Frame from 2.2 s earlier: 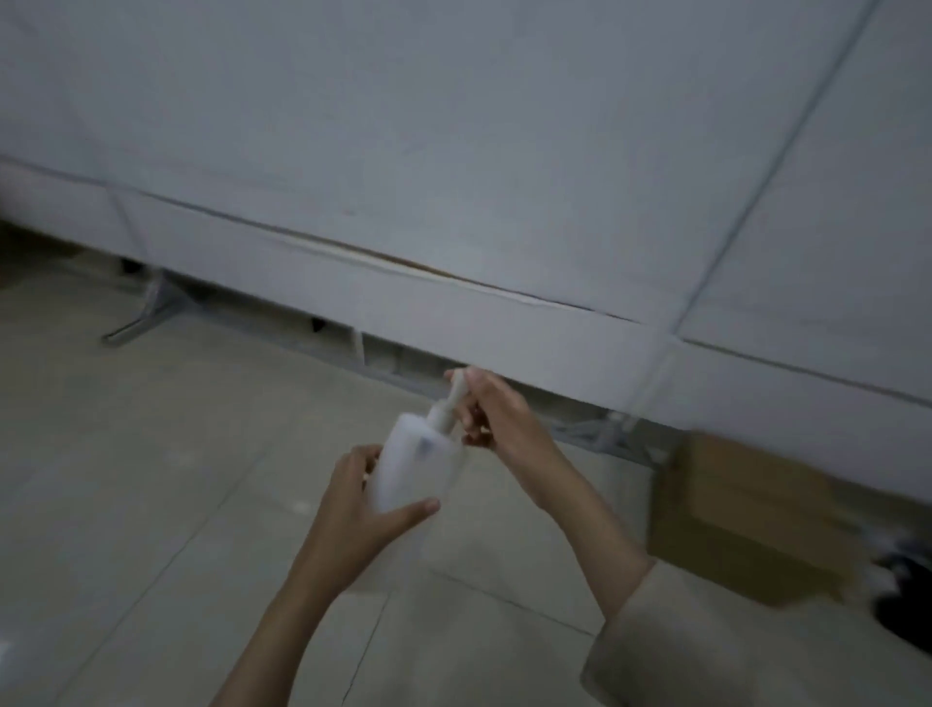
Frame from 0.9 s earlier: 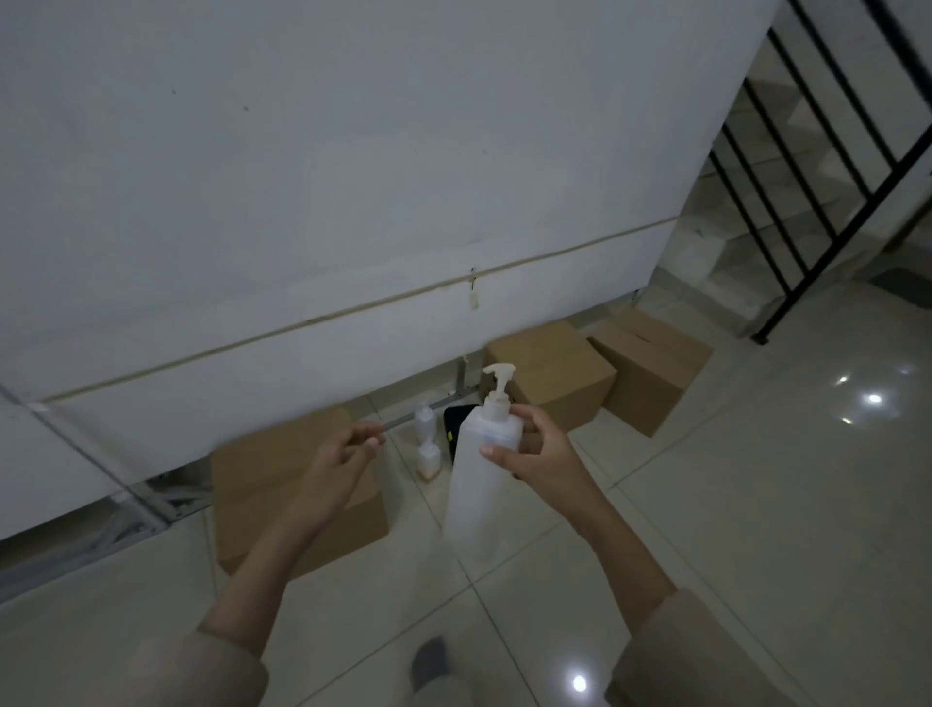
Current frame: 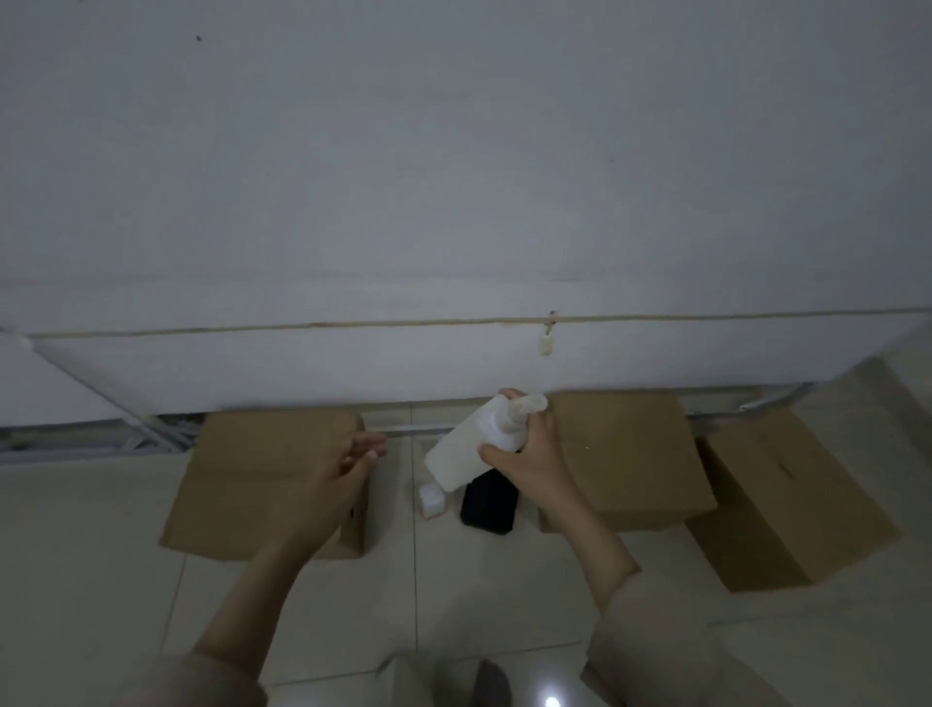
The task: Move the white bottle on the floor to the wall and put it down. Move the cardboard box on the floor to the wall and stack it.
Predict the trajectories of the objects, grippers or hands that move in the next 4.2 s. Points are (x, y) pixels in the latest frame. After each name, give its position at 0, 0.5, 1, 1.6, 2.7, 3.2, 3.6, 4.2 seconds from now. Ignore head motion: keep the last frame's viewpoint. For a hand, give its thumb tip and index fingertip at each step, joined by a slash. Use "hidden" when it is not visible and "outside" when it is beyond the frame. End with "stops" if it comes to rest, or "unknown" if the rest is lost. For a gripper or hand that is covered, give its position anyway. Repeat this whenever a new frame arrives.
white pump bottle: (475, 443) (414, 447) (408, 464) stops
brown cardboard box: (266, 481) (266, 481) (266, 481) (266, 481) (272, 466) (276, 463) (231, 518) (231, 518)
left hand: (373, 452)/(387, 445) (358, 451)/(367, 444) (352, 462)/(336, 445) (355, 460)/(347, 438) (316, 490)/(281, 493) (320, 491)/(286, 489) (393, 446)/(389, 440) (558, 472)/(546, 465)
right hand: (479, 449)/(496, 396) (413, 455)/(423, 422) (404, 469)/(409, 444) (401, 468)/(403, 450) (345, 456)/(357, 440) (349, 463)/(355, 467) (445, 435)/(438, 430) (640, 479)/(639, 465)

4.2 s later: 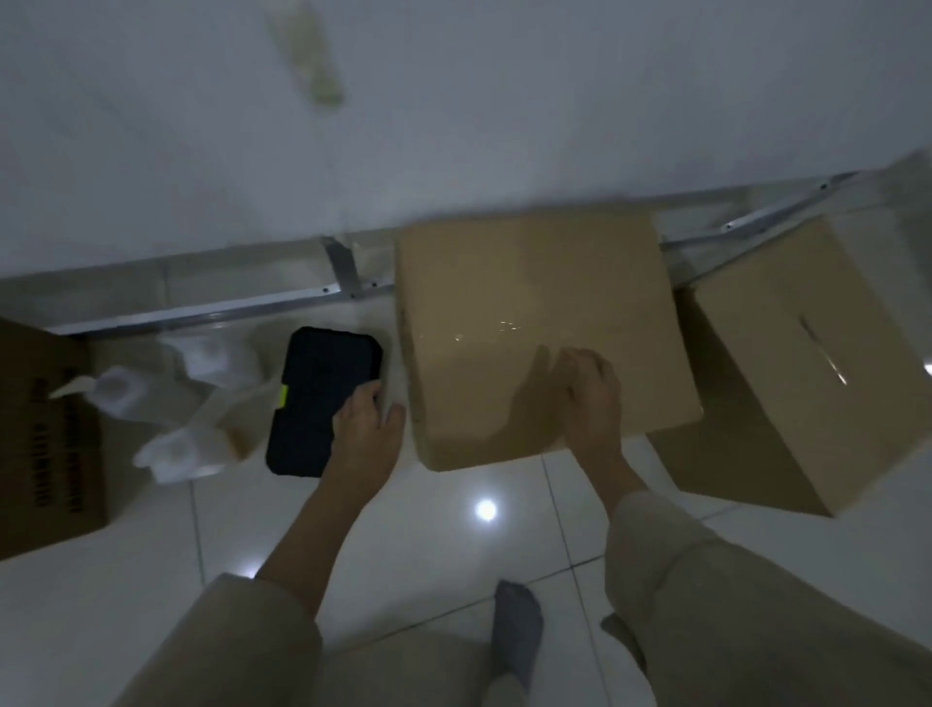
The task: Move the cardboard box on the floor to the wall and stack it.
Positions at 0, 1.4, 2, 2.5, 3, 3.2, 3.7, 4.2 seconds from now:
brown cardboard box: (542, 335) (441, 293) outside outside outside outside outside outside
left hand: (396, 402)/(377, 381) outside unknown
right hand: (570, 388)/(571, 357) outside unknown

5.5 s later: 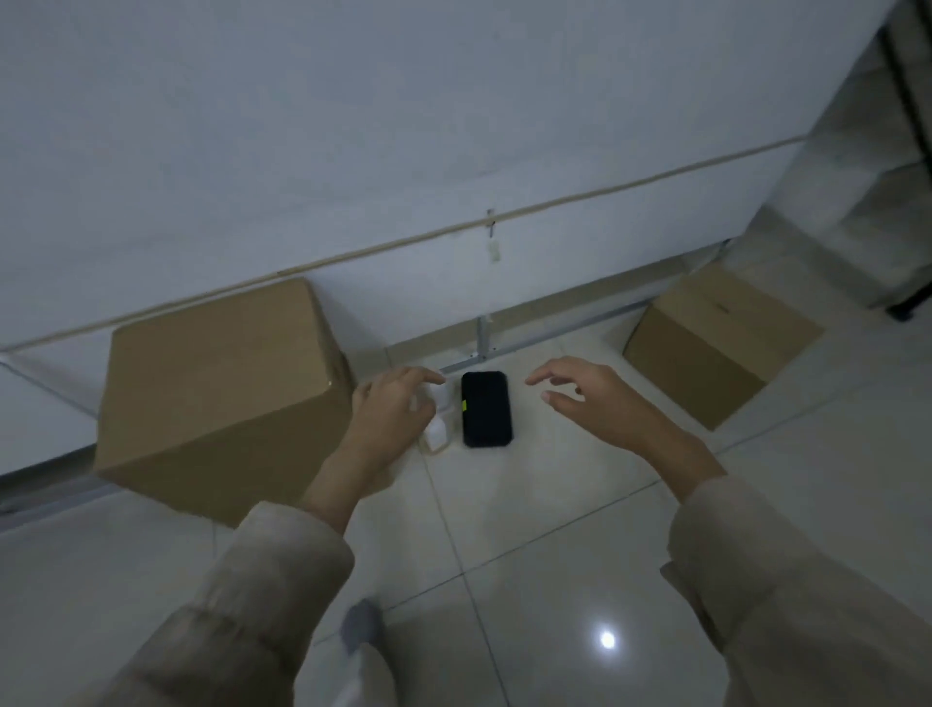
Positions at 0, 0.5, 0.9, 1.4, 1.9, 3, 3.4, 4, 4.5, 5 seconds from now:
brown cardboard box: (721, 343) (721, 343) (721, 343) (721, 343) (721, 343) (719, 322) (739, 264) (792, 126) (706, 174) (448, 201)
left hand: (434, 396)/(447, 373) (650, 237)/(662, 231) (714, 187)/(727, 187) (767, 185)/(773, 187) (743, 228)/(749, 228) (673, 295)/(651, 293) (683, 255)/(656, 258) (733, 155)/(690, 165) (634, 267)/(574, 323) (340, 390)/(121, 459)
right hand: (550, 395)/(530, 386) (784, 305)/(756, 299) (846, 251)/(823, 246) (900, 239)/(878, 233) (854, 280)/(844, 276) (778, 330)/(790, 340) (808, 259)/(809, 253) (849, 96)/(831, 71) (754, 100)/(714, 64) (538, 117)/(498, 70)

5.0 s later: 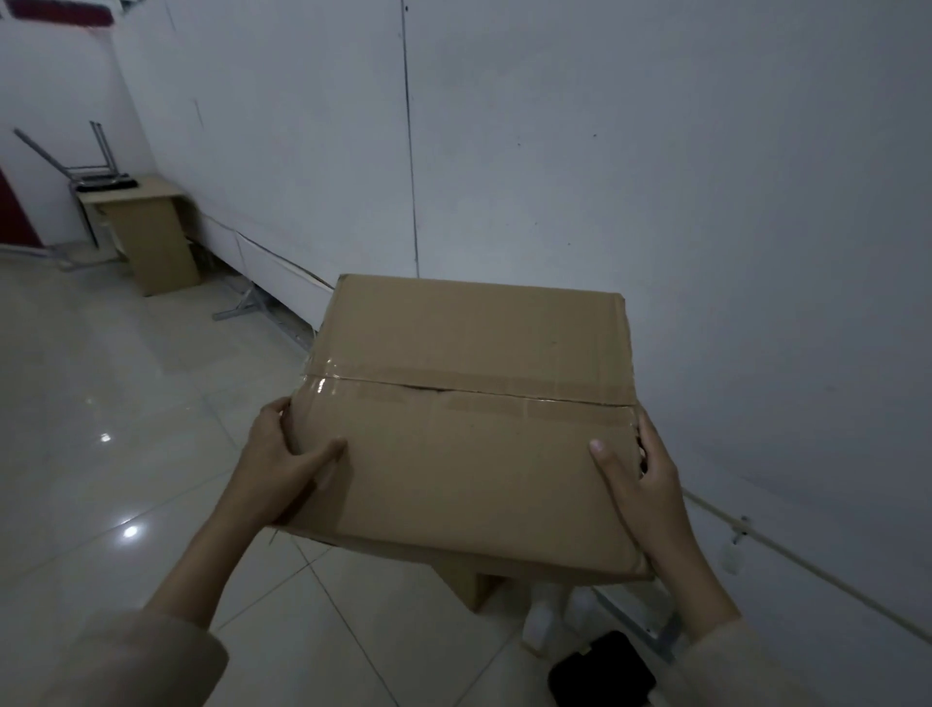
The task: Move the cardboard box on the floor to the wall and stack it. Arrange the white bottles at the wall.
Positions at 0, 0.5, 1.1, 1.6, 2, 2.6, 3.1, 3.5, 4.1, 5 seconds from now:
brown cardboard box: (469, 420) (484, 388) (497, 431) (504, 421) (508, 418) (505, 408) (500, 410) (464, 391) (464, 391) hidden
left hand: (345, 434)/(297, 391) (398, 346)/(368, 318) (418, 355)/(407, 331) (404, 362)/(424, 326) (402, 339)/(422, 333) (395, 332)/(414, 325) (402, 342)/(418, 327) (489, 368)/(496, 364) (531, 502)/(538, 507) (543, 589)/(540, 554)
right hand: (593, 434)/(615, 393) (555, 355)/(574, 336) (536, 381)/(558, 377) (525, 373)/(552, 376) (507, 365)/(534, 364) (505, 351)/(525, 352) (509, 356)/(531, 357) (539, 396)/(535, 401) (606, 570)/(598, 569) (565, 611)/(588, 593)

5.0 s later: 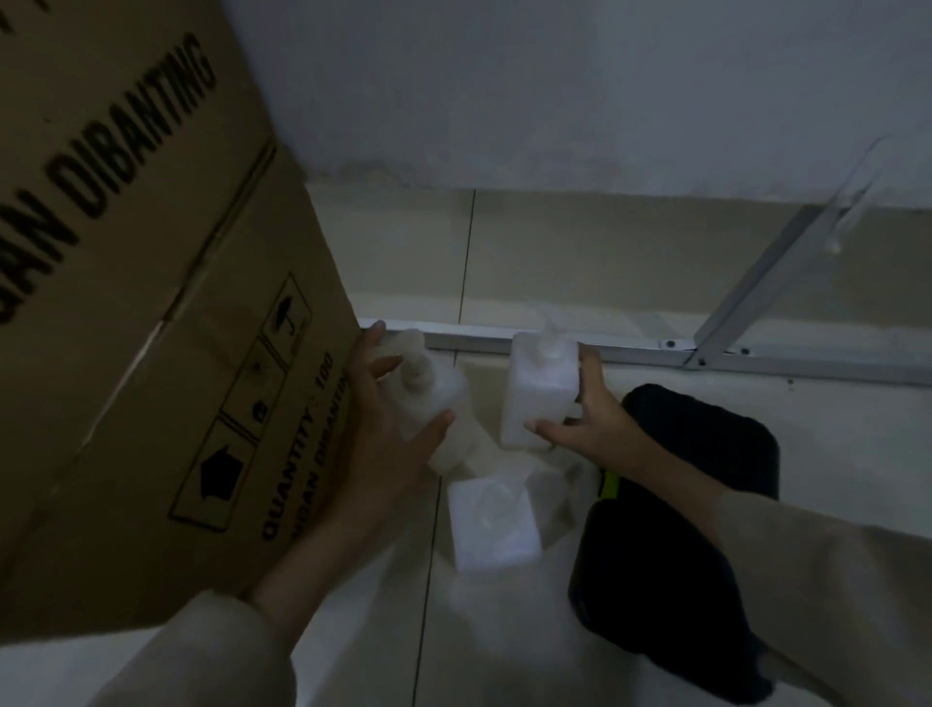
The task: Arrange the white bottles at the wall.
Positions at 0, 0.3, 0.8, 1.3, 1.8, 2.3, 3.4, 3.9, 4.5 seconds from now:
white pump bottle: (433, 408) (369, 426) (363, 436) (368, 369) (372, 387) (357, 369) (356, 354) stops
white pump bottle: (540, 388) (453, 352) (370, 325) (376, 307) stops
white pump bottle with amber residue: (494, 523) (494, 523) (494, 523) (494, 523) (494, 523) (494, 523) (369, 444) (336, 411) (336, 423)
left hand: (445, 417)/(386, 331) (405, 434)/(312, 352) (392, 438)/(308, 360) (403, 376)/(340, 320) (404, 437)/(354, 361) (395, 433)/(354, 376) (390, 514)/(319, 425) (363, 501)/(365, 413) (381, 507)/(378, 431)
right hand: (521, 423)/(549, 347) (442, 392)/(482, 318) (396, 358)/(394, 324) (517, 428)/(494, 413) (396, 388)/(407, 354) (387, 377)/(392, 339) (392, 471)/(401, 424) (369, 445)/(375, 409) (416, 474)/(401, 442)

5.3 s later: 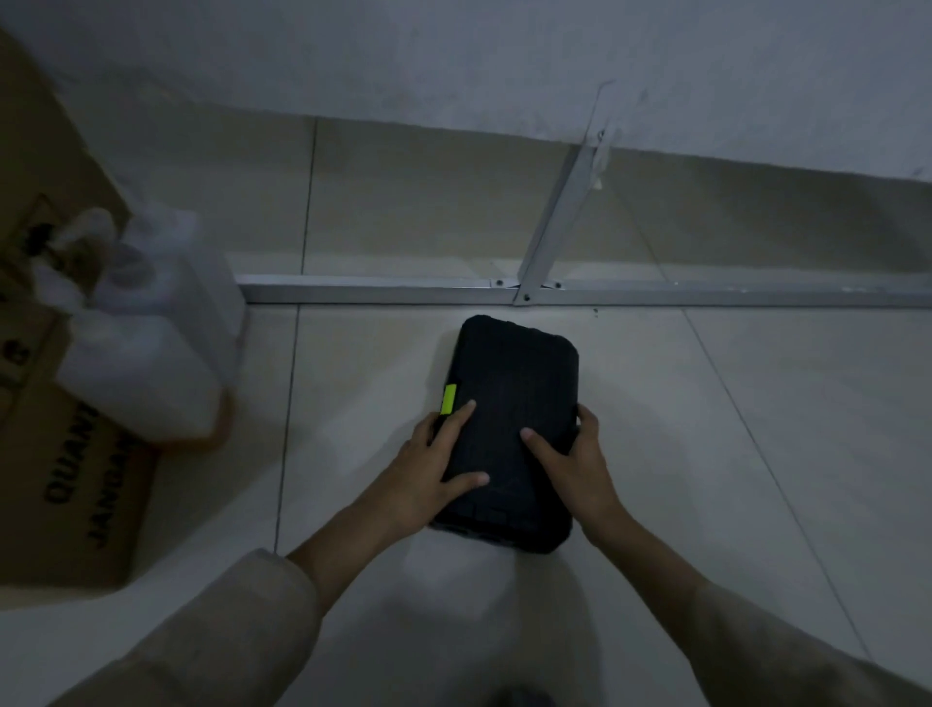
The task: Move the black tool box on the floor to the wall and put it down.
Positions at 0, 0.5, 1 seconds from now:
black tool box with green latch: (505, 433) (383, 403) (266, 382)
left hand: (490, 473)/(473, 395) (341, 434)/(337, 374) (303, 470)/(257, 391)
right hand: (523, 433)/(566, 402) (400, 431)/(440, 362) (330, 403)/(344, 335)

